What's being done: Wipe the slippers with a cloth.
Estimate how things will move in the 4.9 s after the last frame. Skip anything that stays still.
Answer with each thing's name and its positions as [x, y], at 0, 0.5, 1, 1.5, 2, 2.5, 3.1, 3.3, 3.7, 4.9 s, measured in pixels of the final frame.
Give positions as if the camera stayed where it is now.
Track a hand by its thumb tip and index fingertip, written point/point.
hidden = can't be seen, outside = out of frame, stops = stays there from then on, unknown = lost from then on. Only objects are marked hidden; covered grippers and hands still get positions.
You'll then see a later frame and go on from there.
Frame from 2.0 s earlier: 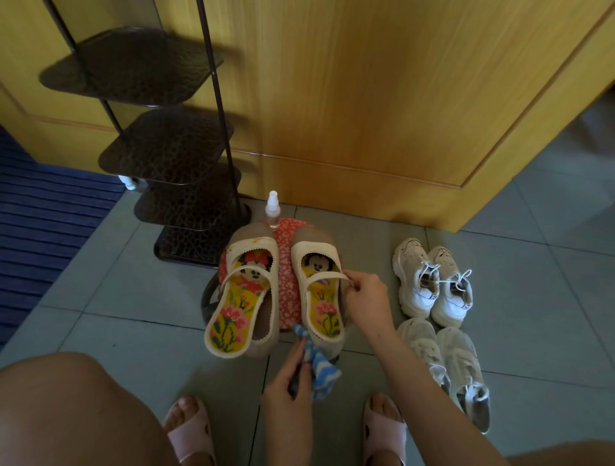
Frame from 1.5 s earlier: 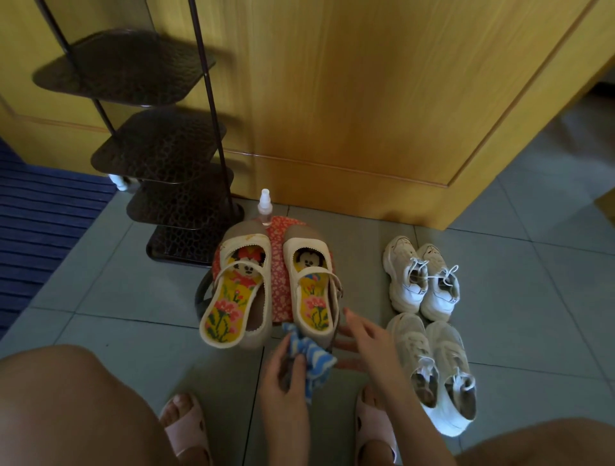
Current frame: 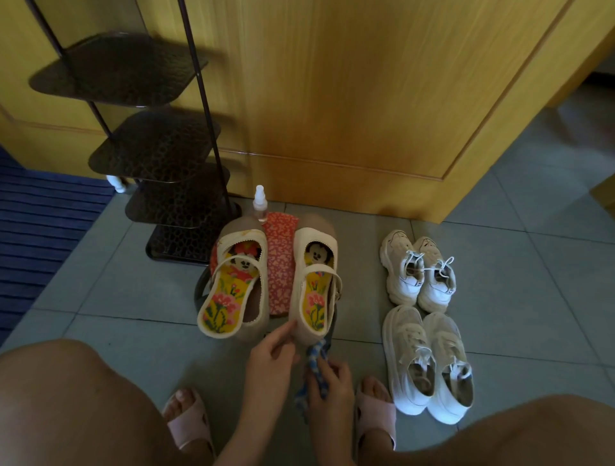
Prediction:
blue and white striped cloth: [314, 370] [317, 370] [321, 370] [257, 218] [209, 246] [225, 236] [220, 241] [219, 242] [240, 243] [226, 238]
white strap slipper with taupe toe: [241, 275] [241, 275] [241, 275] [241, 279] [247, 284] [249, 286] [245, 288] [246, 288] [236, 297] [238, 294]
yellow floral Minnie Mouse insole: [229, 295] [229, 295] [229, 295] [231, 293] [238, 301] [238, 301] [231, 303] [229, 304] [213, 314] [220, 312]
left hand: [290, 341]/[298, 318] [292, 325]/[295, 314] [285, 343]/[294, 329] [212, 250]/[209, 245] [234, 260]/[229, 268] [232, 266]/[226, 260] [237, 262]/[223, 271] [223, 268]/[223, 276] [208, 275]/[211, 277] [213, 272]/[219, 276]

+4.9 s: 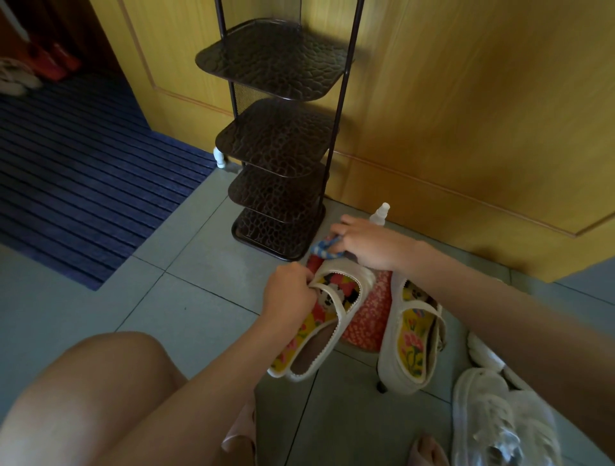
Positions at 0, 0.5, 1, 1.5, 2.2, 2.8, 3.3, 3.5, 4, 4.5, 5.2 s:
blue and white striped cloth: [328, 249] [325, 251] [320, 258] [366, 274] [362, 295] [364, 282] [370, 250] [364, 260] [369, 286] [358, 296] [372, 255]
left hand: [312, 284]/[316, 289] [311, 285]/[313, 290] [312, 282]/[313, 287] [312, 288]/[313, 289] [318, 286]/[317, 279] [340, 276]/[328, 291] [322, 289]/[313, 279] [320, 288]/[314, 279] [319, 286]/[314, 278] stops
right hand: [343, 249]/[327, 252] [343, 246]/[323, 245] [333, 267]/[311, 268] [369, 289]/[355, 260] [361, 303]/[370, 272] [358, 291]/[367, 264] [366, 275]/[369, 237] [362, 289]/[366, 249] [360, 300]/[375, 266] [345, 322]/[358, 284] [364, 279]/[380, 248]

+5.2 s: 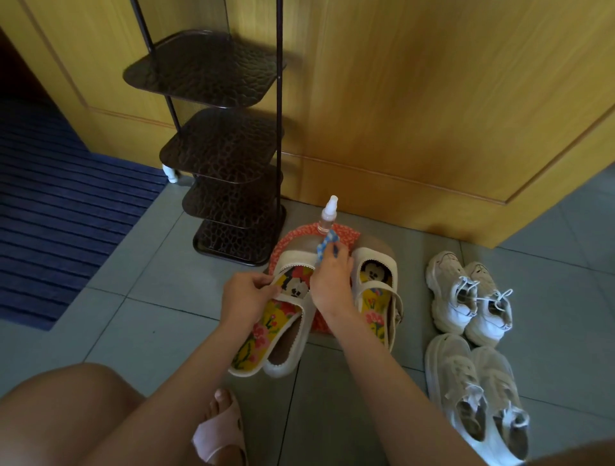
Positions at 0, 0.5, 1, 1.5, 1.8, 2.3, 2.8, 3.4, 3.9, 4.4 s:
blue and white striped cloth: [328, 245] [310, 317] [328, 256] [313, 236] [283, 258] [313, 245] [319, 265] [262, 233] [305, 244] [278, 276]
white strap slipper with taupe toe: [287, 306] [290, 305] [288, 305] [289, 305] [290, 305] [295, 302] [294, 304] [295, 299] stops
yellow floral Minnie Mouse insole: [268, 324] [269, 323] [270, 324] [271, 323] [272, 323] [280, 321] [281, 321] [283, 321] [289, 326] [287, 325]
left hand: [277, 283]/[272, 275] [277, 283]/[273, 276] [278, 282]/[274, 274] [278, 280]/[275, 273] [280, 278]/[273, 272] [286, 276]/[279, 273] [276, 248]/[282, 272] [265, 212]/[267, 204] [305, 237]/[310, 225] [273, 283]/[280, 262]
right hand: [323, 269]/[334, 238] [310, 323]/[309, 312] [320, 277]/[335, 247] [316, 255]/[314, 236] [291, 255]/[275, 251] [312, 236]/[298, 223] [318, 254]/[309, 236] [315, 241]/[314, 242] [327, 260]/[325, 262] [324, 257]/[328, 266]

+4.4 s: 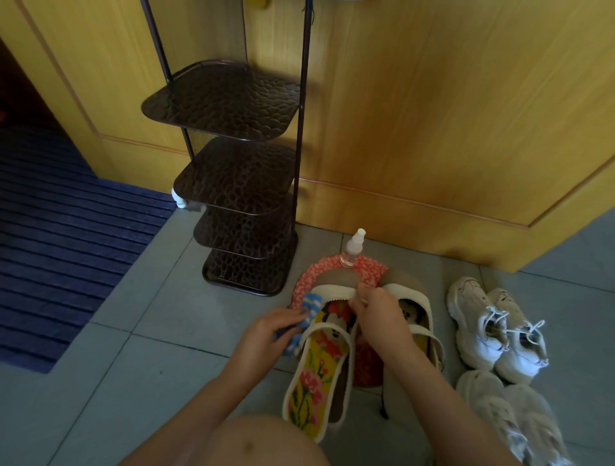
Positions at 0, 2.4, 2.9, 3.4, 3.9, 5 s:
blue and white striped cloth: [304, 318] hidden [301, 408] [306, 400] [293, 431] [247, 329]
yellow floral Minnie Mouse insole: [316, 377] [336, 370] [346, 383] [349, 387] [349, 386] [334, 375]
right hand: [353, 296]/[359, 309] [318, 338]/[331, 354] [326, 335]/[327, 320] [325, 336]/[333, 314] [326, 335]/[329, 316] [330, 328]/[347, 313]

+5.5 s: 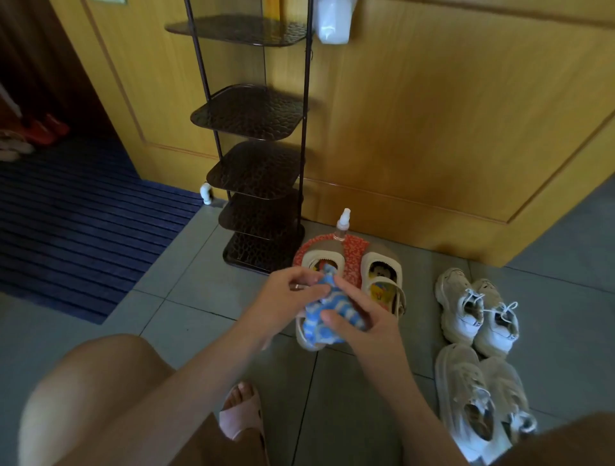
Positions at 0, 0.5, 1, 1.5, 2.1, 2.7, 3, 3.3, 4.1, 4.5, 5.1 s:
blue and white striped cloth: [329, 310] [355, 349] [344, 362] [333, 328] [322, 337] [358, 340] [364, 352] [378, 346] [340, 314] [345, 344] [347, 338]
yellow floral Minnie Mouse insole: [320, 293] [318, 301] [320, 289] [322, 273] [326, 276] [320, 279] [319, 284] [319, 286] [322, 280] stops
left hand: [330, 289]/[330, 282] [299, 366]/[317, 332] [320, 333]/[327, 323] [336, 292]/[315, 280] [337, 299]/[329, 283] [316, 325]/[326, 306] [333, 314]/[322, 282] [307, 289]/[298, 281] [309, 287]/[308, 284] [315, 298]/[308, 285] [321, 309]/[305, 287]
right hand: [324, 313]/[330, 277] [357, 344]/[372, 331] [347, 352]/[359, 331] [322, 331]/[334, 308] [319, 358]/[317, 331] [370, 329]/[359, 318] [370, 325]/[368, 342] [367, 303]/[377, 326] [316, 310]/[321, 306] [323, 313]/[316, 296] [328, 306]/[319, 299]

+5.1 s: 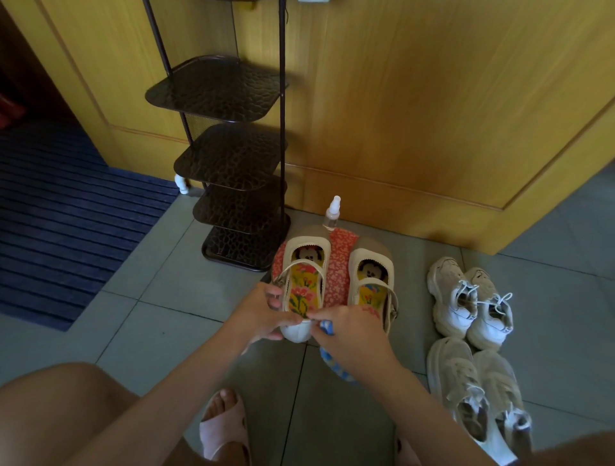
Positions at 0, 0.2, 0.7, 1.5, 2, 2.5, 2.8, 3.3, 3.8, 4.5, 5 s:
blue and white striped cloth: [332, 354] [333, 346] [324, 313] [348, 330] [313, 353] [300, 373] [302, 378] [296, 370] [298, 368] [302, 359] [347, 359]
yellow floral Minnie Mouse insole: [304, 285] [305, 285] [304, 281] [303, 285] [299, 288] [292, 299] [296, 300] [300, 296] [298, 296] [301, 291] [300, 291]
left hand: [304, 319]/[286, 293] [305, 317]/[288, 289] [287, 298]/[279, 305] [292, 307]/[287, 304] [289, 322]/[282, 313] [286, 345]/[270, 315] [286, 342]/[276, 311] [284, 330]/[280, 310] [283, 326]/[278, 306] [285, 312]/[283, 313] [294, 282]/[282, 276]
right hand: [311, 317]/[301, 307] [306, 311]/[302, 308] [303, 305]/[303, 305] [322, 283]/[320, 289] [301, 309]/[311, 319] [304, 336]/[312, 319] [298, 345]/[310, 320] [297, 332]/[315, 313] [304, 327]/[320, 318] [309, 310]/[318, 312] [343, 304]/[340, 310]

